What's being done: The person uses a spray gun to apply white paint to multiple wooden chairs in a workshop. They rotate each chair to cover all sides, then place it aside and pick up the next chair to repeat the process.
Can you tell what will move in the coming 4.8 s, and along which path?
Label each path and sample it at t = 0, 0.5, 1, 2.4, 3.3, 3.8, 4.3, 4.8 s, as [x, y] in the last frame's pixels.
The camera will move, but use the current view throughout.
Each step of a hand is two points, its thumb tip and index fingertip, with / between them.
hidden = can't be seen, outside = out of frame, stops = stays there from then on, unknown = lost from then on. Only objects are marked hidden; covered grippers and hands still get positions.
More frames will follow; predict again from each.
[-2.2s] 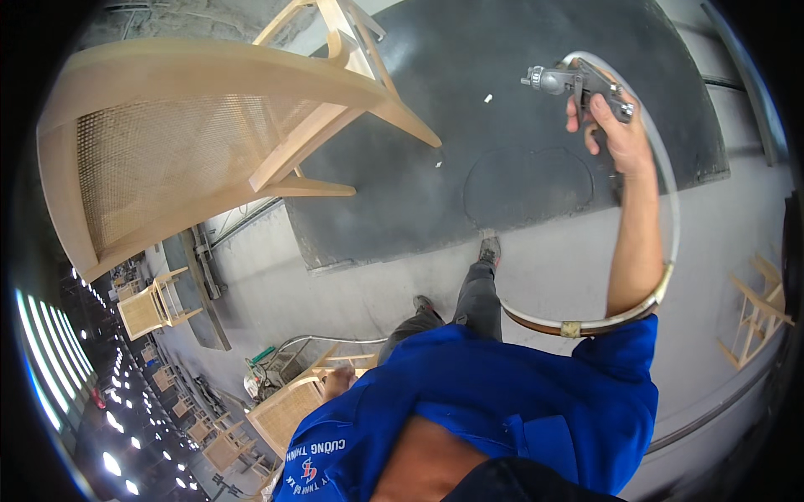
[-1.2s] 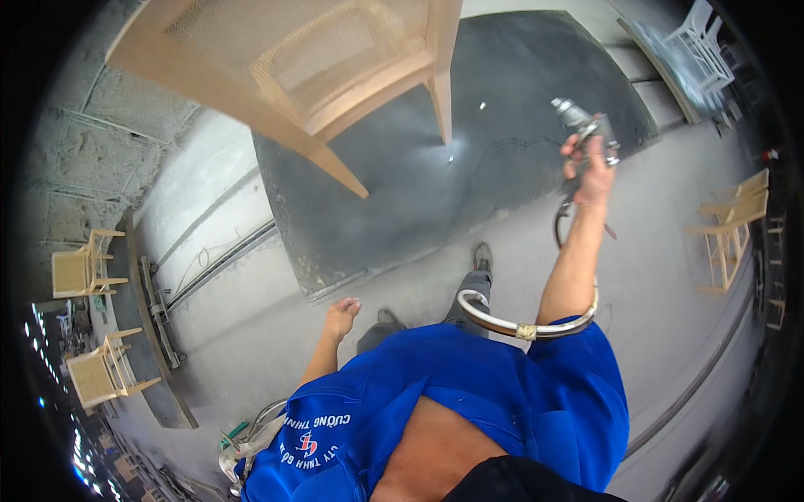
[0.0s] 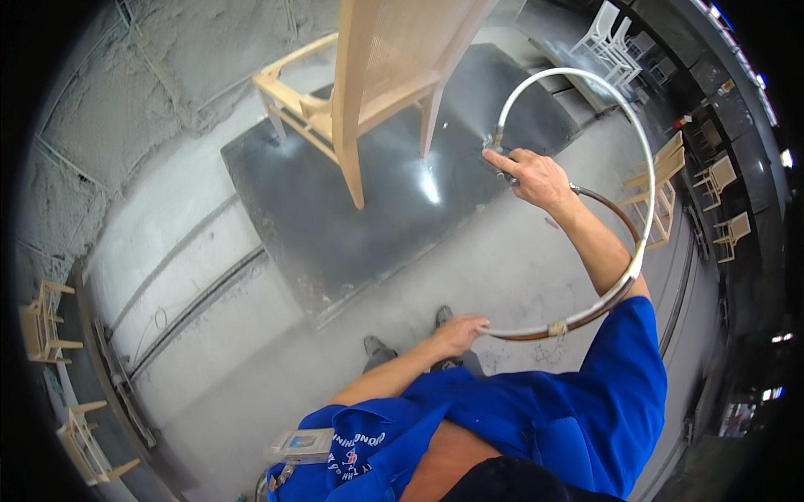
metal spray gun: [500, 157] [553, 147] [543, 134] [676, 35] [382, 222] [376, 220] [322, 168] [295, 139]
white and brown spray hoses: [603, 305] [663, 292] [647, 252] [705, 309] [513, 312] [289, 415] [270, 385] [257, 267]
left hand: [481, 334]/[486, 328] [534, 323]/[540, 316] [536, 315]/[541, 308] [544, 370]/[545, 357] [372, 372]/[378, 361] [224, 358]/[227, 352] [203, 327]/[206, 320] [182, 284]/[189, 276]
right hand: [523, 182]/[490, 154] [574, 171]/[550, 162] [557, 151]/[551, 139] [677, 8]/outside [389, 232]/[375, 212] [362, 221]/[374, 214] [314, 168]/[331, 143] [282, 137]/[301, 132]

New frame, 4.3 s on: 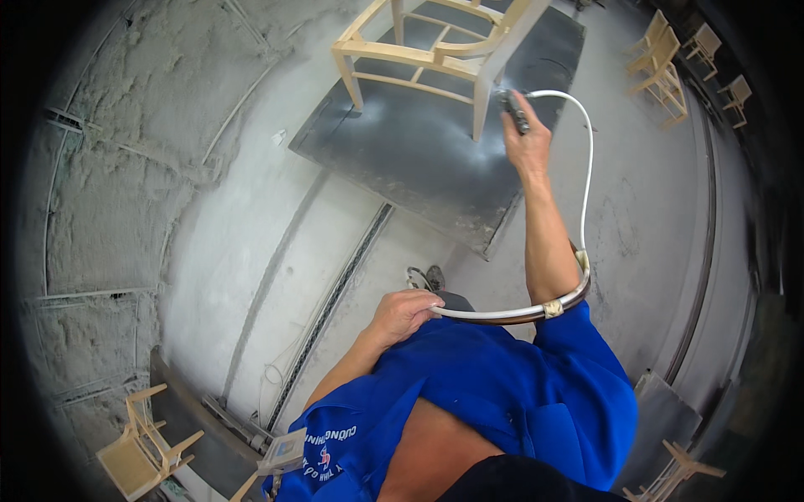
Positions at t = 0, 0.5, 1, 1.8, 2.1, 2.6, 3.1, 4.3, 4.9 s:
wooden cane-back armchair: [446, 50] [446, 50] [446, 50] [446, 50] [446, 50] [487, 41] [485, 39] outside outside
metal spray gun: [515, 110] [400, 107] [423, 129] [503, 95] [388, 65] [542, 62] [661, 16] hidden hidden
white and brown spray hoses: [568, 300] [450, 229] [431, 267] [544, 299] [482, 208] [588, 110] [626, 65] [723, 67] [733, 75]
left hand: [433, 312]/[438, 302] [361, 293]/[363, 281] [332, 296]/[346, 282] [275, 143]/[277, 140] [279, 74]/[282, 75] [359, 30]/[345, 32] [364, 38]/[348, 42] outside unknown
right hand: [506, 112]/[515, 88] [389, 108]/[401, 100] [415, 131]/[432, 117] [497, 118]/[497, 80] [384, 71]/[386, 51] [548, 94]/[538, 40] [658, 29]/[667, 9] unknown

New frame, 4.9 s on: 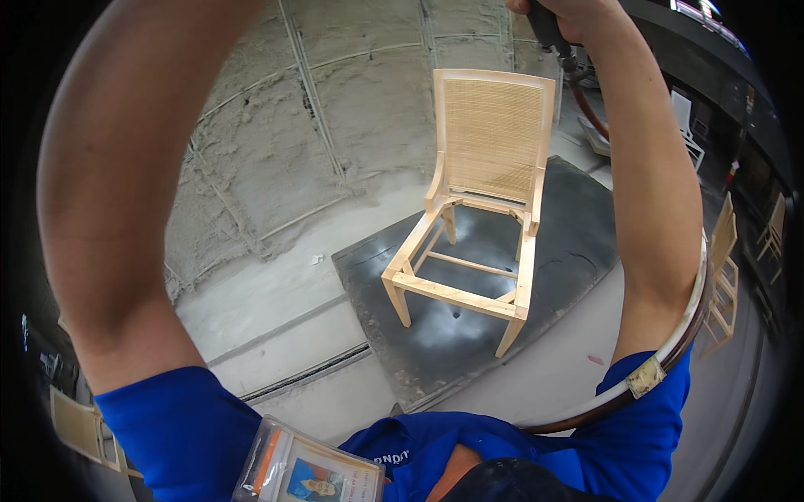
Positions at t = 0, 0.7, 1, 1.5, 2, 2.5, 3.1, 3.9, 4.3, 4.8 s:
wooden cane-back armchair: [484, 201] [484, 201] [484, 201] [484, 208] [486, 206] [477, 206] [480, 212] [478, 210] [480, 211] [450, 199]
metal spray gun: [548, 25] [447, 7] [545, 112] [558, 137] [506, 174] [434, 179] [404, 155] [536, 122] [577, 369] [483, 267]
white and brown spray hoses: [666, 354] [625, 374] [622, 374] [619, 336] [589, 329] [532, 256] [495, 280] [591, 370] [447, 490] [457, 360]
right hand: outside outside [533, 106]/[528, 91] [560, 151]/[539, 125] [511, 186]/[487, 167] [440, 184]/[417, 174] [403, 165]/[392, 148] [535, 131]/[525, 107] [564, 369]/[581, 364] [482, 261]/[482, 261]

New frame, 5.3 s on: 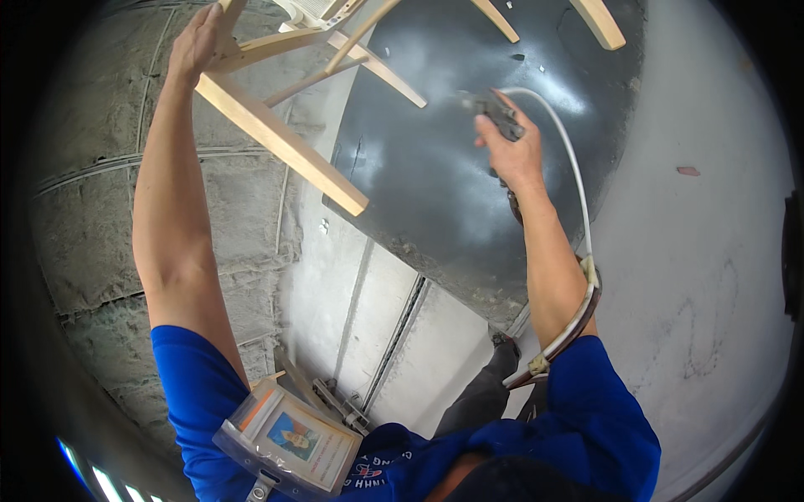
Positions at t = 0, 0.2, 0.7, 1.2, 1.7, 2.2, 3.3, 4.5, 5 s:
wooden cane-back armchair: [320, 44] [324, 40] [356, 41] [357, 7] [350, 15] outside [369, 8] outside outside
metal spray gun: [494, 113] [427, 131] [448, 22] [534, 52] [585, 128] [681, 286] [720, 51] hidden outside
white and brown spray hoses: [572, 329] [573, 359] [534, 279] [529, 272] [596, 343] outside hidden hidden outside
left hand: [213, 8]/[211, 7] [221, 12]/[227, 15] [268, 74]/[267, 47] [228, 23]/[220, 23] [228, 27]/[223, 19] [263, 46]/[250, 38] [417, 210]/[392, 189] [507, 169]/[477, 148] [537, 490]/[558, 473]
right hand: [480, 124]/[487, 97] [419, 148]/[416, 98] [433, 32]/[445, 1] [518, 51]/[534, 40] [575, 127]/[596, 103] [665, 324]/[690, 263] [720, 59]/[704, 25] unknown

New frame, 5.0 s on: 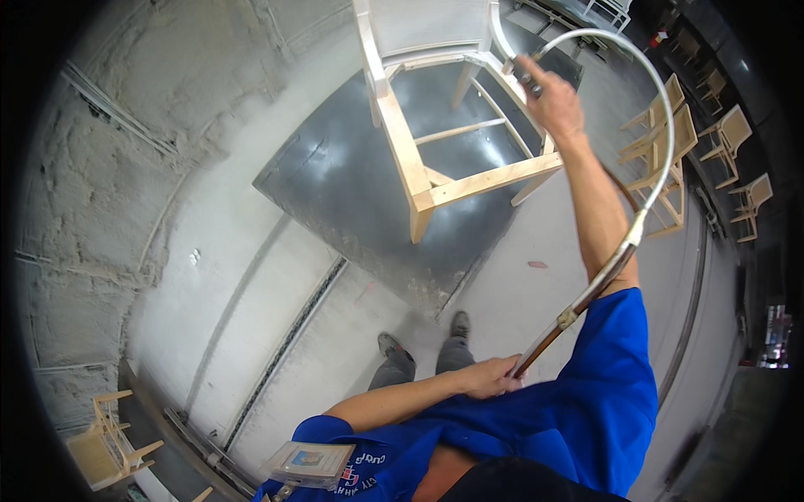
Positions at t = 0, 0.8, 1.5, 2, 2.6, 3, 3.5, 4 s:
metal spray gun: [525, 75] [378, 52] [342, 124] [369, 268] [365, 169] [481, 121] [494, 102] [445, 114]
white and brown spray hoses: [605, 276] [578, 277] [409, 277] [471, 442] [531, 412] [614, 355] [552, 271] [519, 247]
left hand: [519, 388]/[521, 377] [512, 411]/[516, 399] [402, 423]/[403, 411] [390, 468]/[401, 465] [415, 456]/[410, 444] [463, 425]/[460, 417] [467, 398]/[479, 387] [459, 392]/[474, 383]
right hand: [522, 83]/[517, 60] [392, 61]/[383, 43] [344, 127]/[344, 122] [372, 275]/[366, 258] [369, 178]/[352, 163] [488, 134]/[454, 107] [494, 111]/[489, 88] [452, 120]/[439, 107]

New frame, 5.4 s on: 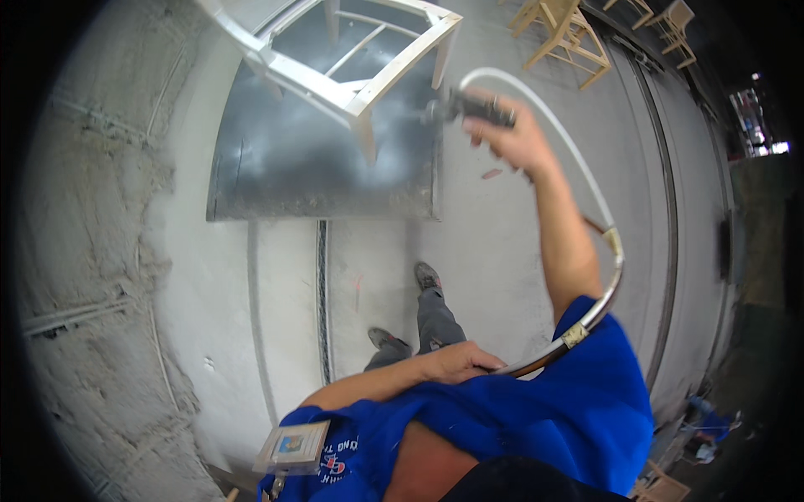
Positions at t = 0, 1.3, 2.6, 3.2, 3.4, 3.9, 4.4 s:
wooden cane-back armchair: [320, 44] [320, 44] [320, 44] [360, 36] [356, 16] [329, 4] [329, 4]
metal spray gun: [471, 109] [451, 159] [527, 220] [516, 146] [504, 161] [497, 176] [366, 183]
white and brown spray hoses: [603, 301] [523, 281] [551, 347] [544, 263] [538, 278] [559, 292] [546, 256]
left hand: [491, 379]/[508, 373] [497, 363]/[500, 364] [419, 194]/[418, 189] [389, 70]/[389, 70] [390, 58]/[389, 57] [375, 419]/[369, 419] [431, 470]/[428, 472]
right hand: [467, 128]/[461, 101] [446, 161]/[444, 161] [520, 220]/[529, 210] [511, 150]/[520, 144] [500, 161]/[509, 156] [492, 186]/[493, 171] [377, 195]/[354, 174]

